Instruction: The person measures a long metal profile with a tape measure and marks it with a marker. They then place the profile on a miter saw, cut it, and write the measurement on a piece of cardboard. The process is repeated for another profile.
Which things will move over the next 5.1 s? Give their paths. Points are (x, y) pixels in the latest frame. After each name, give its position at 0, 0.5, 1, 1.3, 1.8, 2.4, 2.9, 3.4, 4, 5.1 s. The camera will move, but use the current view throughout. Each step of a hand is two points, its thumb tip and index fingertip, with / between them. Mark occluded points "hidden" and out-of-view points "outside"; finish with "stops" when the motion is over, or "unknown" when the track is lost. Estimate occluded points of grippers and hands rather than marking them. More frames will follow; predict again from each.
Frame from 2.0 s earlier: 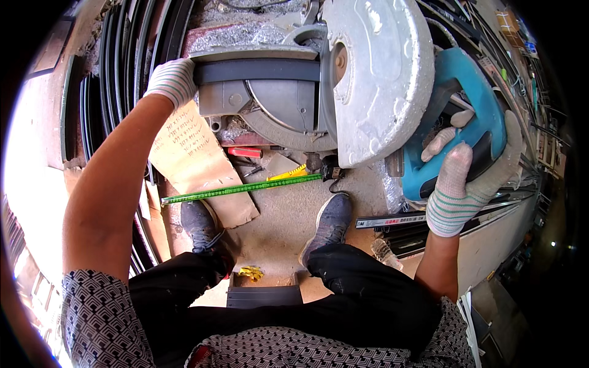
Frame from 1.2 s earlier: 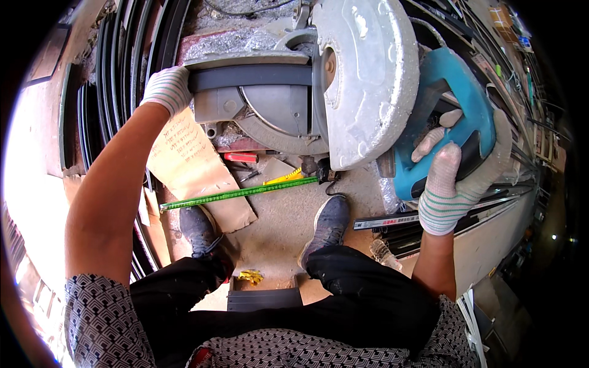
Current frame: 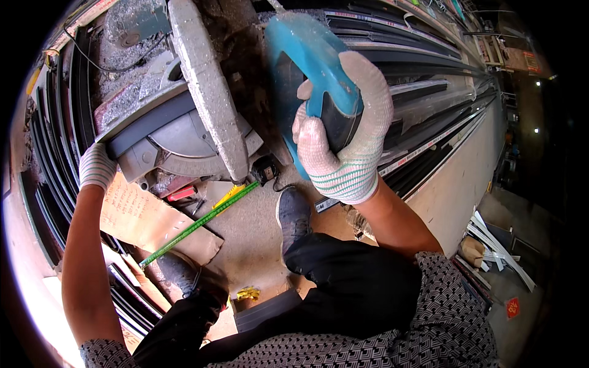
miter saw head with silver guard and teal handle: (253, 83) (252, 87) (253, 93) (251, 98) (255, 89) (223, 20) outside outside stops
pair of short dark metal profiles with printed film: (152, 121) (151, 120) (151, 120) (150, 121) (149, 118) (105, 189) (140, 242) (187, 292) (164, 300) (116, 271)
left hand: (111, 156)/(107, 145) (109, 156)/(106, 145) (111, 154)/(107, 144) (107, 154)/(107, 141) (109, 154)/(105, 146) (79, 245)/(75, 236) (137, 315)/(124, 301) (172, 331)/(159, 317) (131, 338)/(110, 324) (100, 285)/(107, 250)
right hand: (304, 120)/(345, 59) (298, 128)/(341, 68) (296, 139)/(336, 85) (295, 144)/(329, 95) (311, 93)/(352, 27) unknown

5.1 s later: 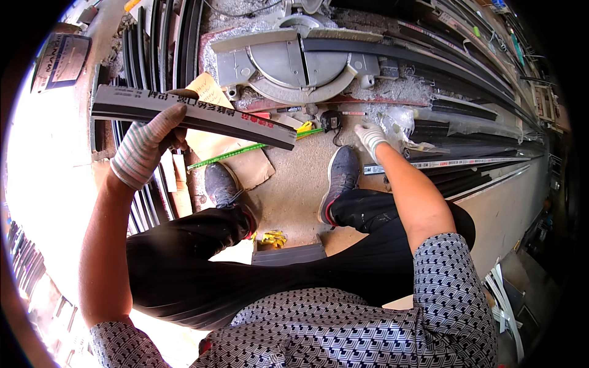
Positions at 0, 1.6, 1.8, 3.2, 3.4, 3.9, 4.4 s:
pair of short dark metal profiles with printed film: (195, 114) (146, 96) (136, 105) (147, 95) (151, 95) (148, 89) (123, 92)
black tape measure with green blade: (331, 121) (415, 107) (418, 103) (413, 86) (415, 87) (423, 86) (407, 89)
left hand: (182, 106)/(192, 104) (131, 98)/(154, 106) (120, 103)/(145, 108) (95, 104)/(134, 83) (93, 99)/(125, 96) (92, 94)/(109, 115) (104, 84)/(131, 102)
right hand: (355, 125)/(353, 130) (408, 122)/(419, 93) (406, 116)/(422, 85) (409, 98)/(423, 63) (410, 99)/(427, 67) (415, 96)/(437, 66) (401, 103)/(416, 68)

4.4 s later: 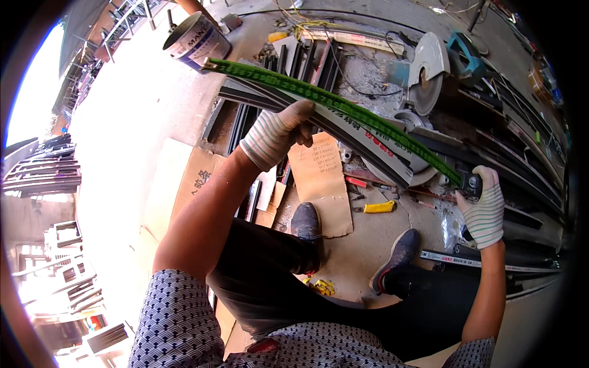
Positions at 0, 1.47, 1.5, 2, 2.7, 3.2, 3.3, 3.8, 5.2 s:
pair of short dark metal profiles with printed film: (318, 115) (326, 117) (326, 118) (323, 114) (325, 130) (323, 126) (318, 125) (320, 126) (354, 119)
black tape measure with green blade: (470, 185) (478, 180) (477, 181) (477, 179) (467, 179) (399, 235) (394, 235) (393, 225) (393, 225)
white marker pen: (422, 203) (422, 203) (422, 203) (422, 203) (422, 203) (422, 203) (422, 203) (422, 203) (453, 193)
left hand: (311, 101)/(315, 124) (273, 93)/(301, 91) (272, 92)/(300, 91) (266, 91)/(299, 85) (292, 99)/(298, 122) (284, 96)/(295, 112) (279, 101)/(291, 115) (308, 106)/(306, 103) (381, 121)/(382, 146)
right hand: (464, 194)/(477, 169) (468, 187)/(483, 163) (468, 187)/(483, 164) (469, 186)/(484, 162) (454, 184)/(470, 162) (397, 244)/(399, 226) (393, 244)/(395, 227) (420, 207)/(421, 212) (439, 170)/(437, 160)

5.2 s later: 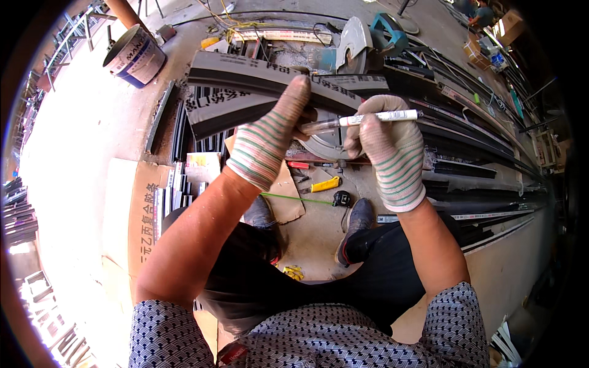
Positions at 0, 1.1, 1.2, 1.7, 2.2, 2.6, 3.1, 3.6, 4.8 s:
pair of short dark metal profiles with printed film: (283, 90) (316, 83) (316, 83) (316, 82) (317, 81) (309, 79) (306, 78) (305, 78) (301, 77)
white marker pen: (377, 118) (395, 114) (395, 114) (397, 116) (393, 120) (392, 118) (387, 123) (398, 115) (400, 117)
translucent marker cap: (315, 127) (305, 126) (305, 127) (308, 128) (308, 128) (302, 126) (298, 126) (297, 125) (292, 122)
left hand: (307, 85)/(313, 111) (316, 71)/(321, 87) (317, 71)/(321, 85) (316, 71)/(324, 90) (315, 67)/(325, 95) (305, 67)/(320, 94) (302, 66)/(319, 88) (298, 67)/(320, 91) (292, 69)/(306, 96)
right hand: (366, 116)/(363, 110) (378, 104)/(383, 92) (380, 104)/(385, 92) (380, 107)/(388, 92) (374, 109)/(382, 96) (374, 110)/(382, 95) (372, 111)/(377, 97) (381, 108)/(387, 93) (386, 108)/(390, 91)

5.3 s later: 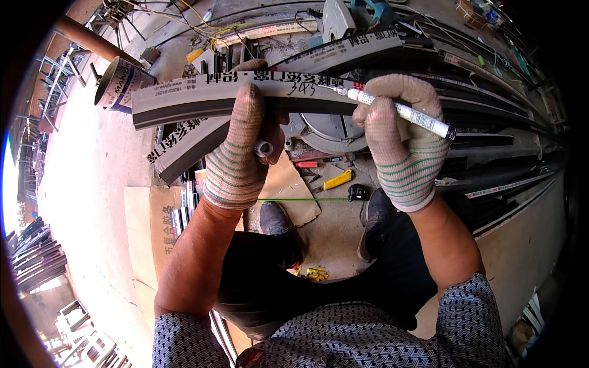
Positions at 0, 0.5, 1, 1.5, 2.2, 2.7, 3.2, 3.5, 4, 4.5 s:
pair of short dark metal profiles with printed film: (263, 93) (271, 99) (279, 103) (279, 103) (280, 103) (277, 103) stops
white marker pen: (397, 109) (409, 94) (435, 78) (410, 105) stops
translucent marker cap: (264, 149) (269, 160) (268, 165) (268, 166) (271, 166) (268, 166) stops
left hand: (246, 91)/(276, 109) (260, 88)/(281, 82) (267, 98)/(282, 80) (269, 101)/(282, 82) (268, 99)/(285, 82) (267, 105)/(281, 85) (268, 103)/(282, 83) (270, 104)/(285, 83) (268, 102)/(282, 80) (266, 101)/(279, 79)
right hand: (372, 107)/(376, 87) (386, 96)/(391, 78) (416, 76)/(417, 52) (391, 103)/(391, 80) (382, 108)/(383, 87) (383, 109)/(386, 88) (382, 108)/(382, 91) (385, 106)/(383, 84) stops

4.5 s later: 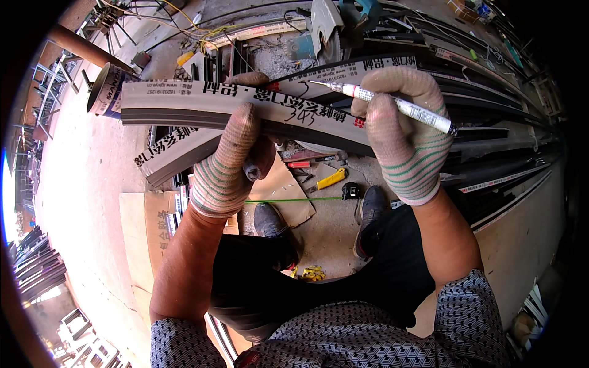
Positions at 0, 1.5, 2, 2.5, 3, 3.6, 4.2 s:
right hand: (369, 102)/(371, 82) (370, 103)/(371, 83) (371, 100)/(372, 81) (379, 100)/(378, 75) (376, 99)/(378, 80) (375, 99)/(374, 83) (389, 102)/(380, 79)

